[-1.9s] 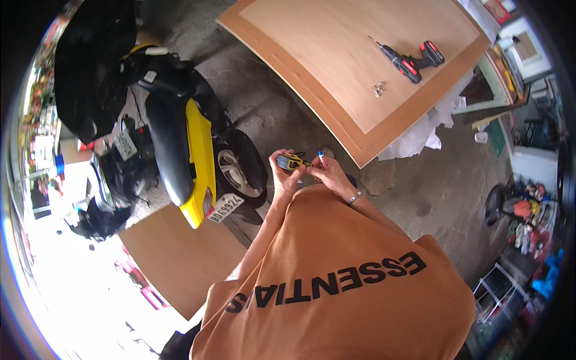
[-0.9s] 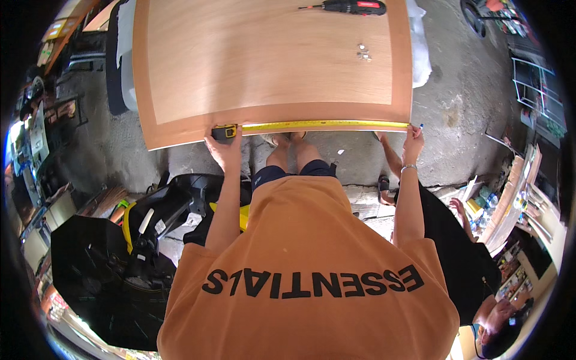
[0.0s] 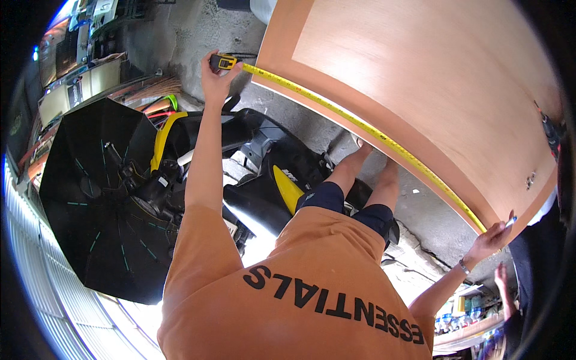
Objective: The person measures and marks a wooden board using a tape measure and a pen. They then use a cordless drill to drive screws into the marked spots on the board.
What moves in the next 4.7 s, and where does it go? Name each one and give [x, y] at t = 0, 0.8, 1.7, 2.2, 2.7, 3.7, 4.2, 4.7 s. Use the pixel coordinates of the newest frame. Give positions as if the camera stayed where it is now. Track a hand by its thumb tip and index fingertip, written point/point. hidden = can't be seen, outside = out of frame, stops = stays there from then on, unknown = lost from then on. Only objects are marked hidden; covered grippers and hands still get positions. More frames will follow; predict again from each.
white and blue pen: [508, 222] [519, 178] [469, 225] [466, 222] stops
blue pen cap: [514, 219] hidden [494, 153] stops
right hand: [504, 224]/[510, 214] [517, 173]/[512, 170] [472, 209]/[473, 202] [468, 205]/[469, 199] stops

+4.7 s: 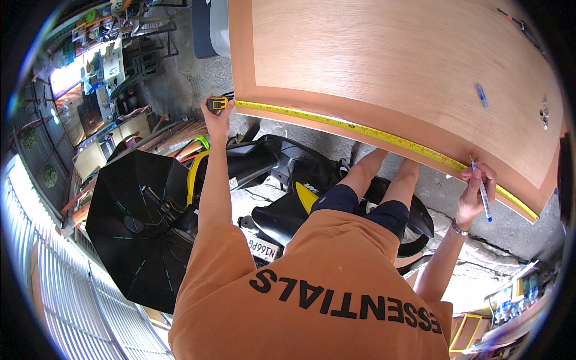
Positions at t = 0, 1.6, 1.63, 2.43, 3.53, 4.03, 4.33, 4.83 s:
yellow and black tape measure: [217, 103] [216, 106] [216, 106] [230, 105] [301, 118] [296, 111] [296, 109] [299, 105]
white and blue pen: [481, 191] [482, 193] [482, 192] [474, 187] [504, 216] stops
left hand: [232, 102]/[212, 95] [231, 104]/[212, 98] [231, 104]/[212, 98] [250, 99]/[223, 94] [327, 118]/[291, 101] [320, 110]/[289, 100] [322, 108]/[293, 98] [324, 104]/[292, 96]
right hand: [478, 170]/[478, 162] [477, 172]/[477, 166] [477, 172]/[477, 166] [465, 165]/[470, 159] [496, 197]/[500, 192] [494, 196]/[494, 197] stops

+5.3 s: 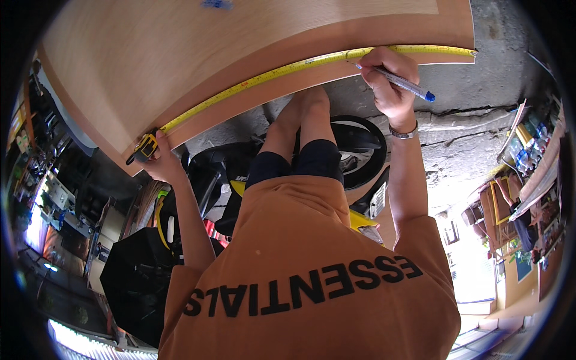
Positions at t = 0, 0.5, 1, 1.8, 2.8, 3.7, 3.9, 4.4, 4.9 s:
yellow and black tape measure: [147, 147] [146, 146] [146, 147] [147, 148] [147, 148] [145, 145] [121, 146] [113, 213] [395, 90]
white and blue pen: [396, 81] [397, 82] [397, 82] [385, 84] [389, 83] [476, 106] [530, 187] [501, 229] [550, 147]
left hand: [160, 131]/[143, 145] [160, 131]/[143, 143] [160, 131]/[143, 143] [162, 132]/[143, 142] [162, 131]/[142, 142] [156, 130]/[141, 137] [132, 129]/[122, 134] [143, 153]/[128, 156] [400, 83]/[367, 74]
right hand: [367, 69]/[366, 70] [368, 68]/[366, 68] [369, 69]/[367, 69] [355, 72]/[354, 72] [358, 70]/[358, 70] [475, 76]/[463, 57] unknown

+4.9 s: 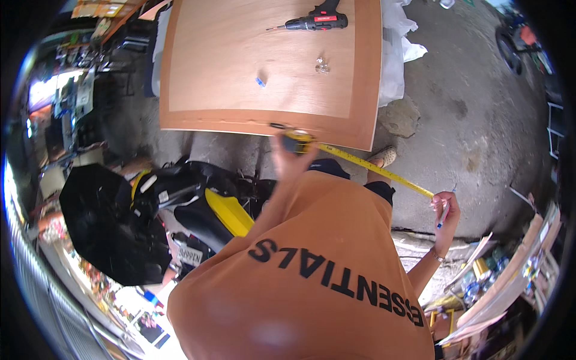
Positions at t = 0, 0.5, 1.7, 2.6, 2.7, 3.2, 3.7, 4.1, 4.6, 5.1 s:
yellow and black tape measure: [297, 141] [446, 80] outside outside outside outside outside stops
white and blue pen: [443, 216] [461, 146] outside hidden hidden hidden outside outside stops
left hand: [310, 146]/[290, 133] [462, 83]/[443, 81] outside outside outside outside outside stops
right hand: [436, 199]/[436, 199] [454, 142]/[457, 136] outside unknown

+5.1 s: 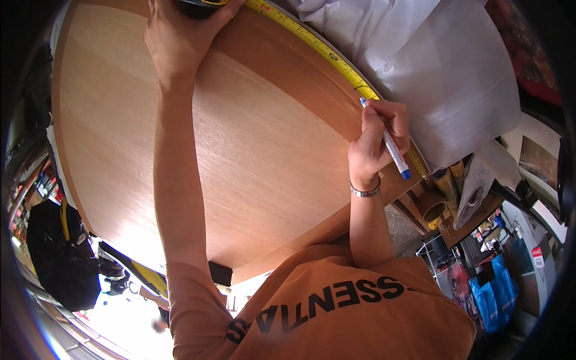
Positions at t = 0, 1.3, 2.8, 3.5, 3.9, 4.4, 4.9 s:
yellow and black tape measure: [201, 5] [199, 9] [193, 283] [279, 311] [188, 265] stops
white and blue pen: [386, 139] [375, 129] [443, 317] outside outside [261, 347] [226, 352]
blue pen cap: [161, 268] [161, 268] [161, 268] [161, 268] [161, 268] [161, 268] [173, 281]
left hand: outside outside [209, 250]/[171, 251] [280, 305]/[267, 304] [198, 259]/[181, 259] [159, 253]/[153, 253] [172, 275]/[170, 272]
right hand: [373, 106]/[369, 108] [366, 98]/[363, 102] [443, 246]/[452, 234] [291, 326]/[285, 323] [242, 345]/[225, 317] [256, 333]/[251, 314] [222, 338]/[222, 327]

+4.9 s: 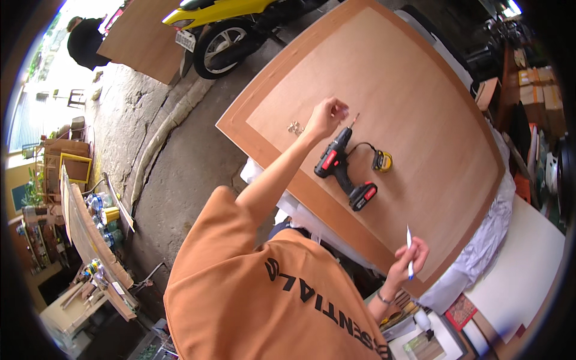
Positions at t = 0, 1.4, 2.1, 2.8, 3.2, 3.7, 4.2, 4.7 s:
white and blue pen: [409, 254] [353, 294] [366, 167] [395, 131] [398, 136] stops
blue pen cap: [343, 112] [332, 290] [375, 160] [396, 123] [402, 124] stops
small metal screw: hidden hidden hidden hidden [301, 134] [282, 150] [259, 147] [219, 147]
left hand: [342, 113]/[342, 108] [330, 284]/[324, 273] [278, 143]/[280, 135] [287, 144]/[287, 140] [286, 140]/[285, 137] [278, 146]/[280, 143] [256, 147]/[259, 144] [217, 142]/[220, 142]
right hand: [413, 243]/[410, 237] [343, 282]/[338, 279] [352, 176]/[358, 160] [384, 136]/[390, 135] [302, 134]/[306, 131] [286, 149]/[290, 152] [261, 144]/[266, 150] [232, 150]/[237, 156]

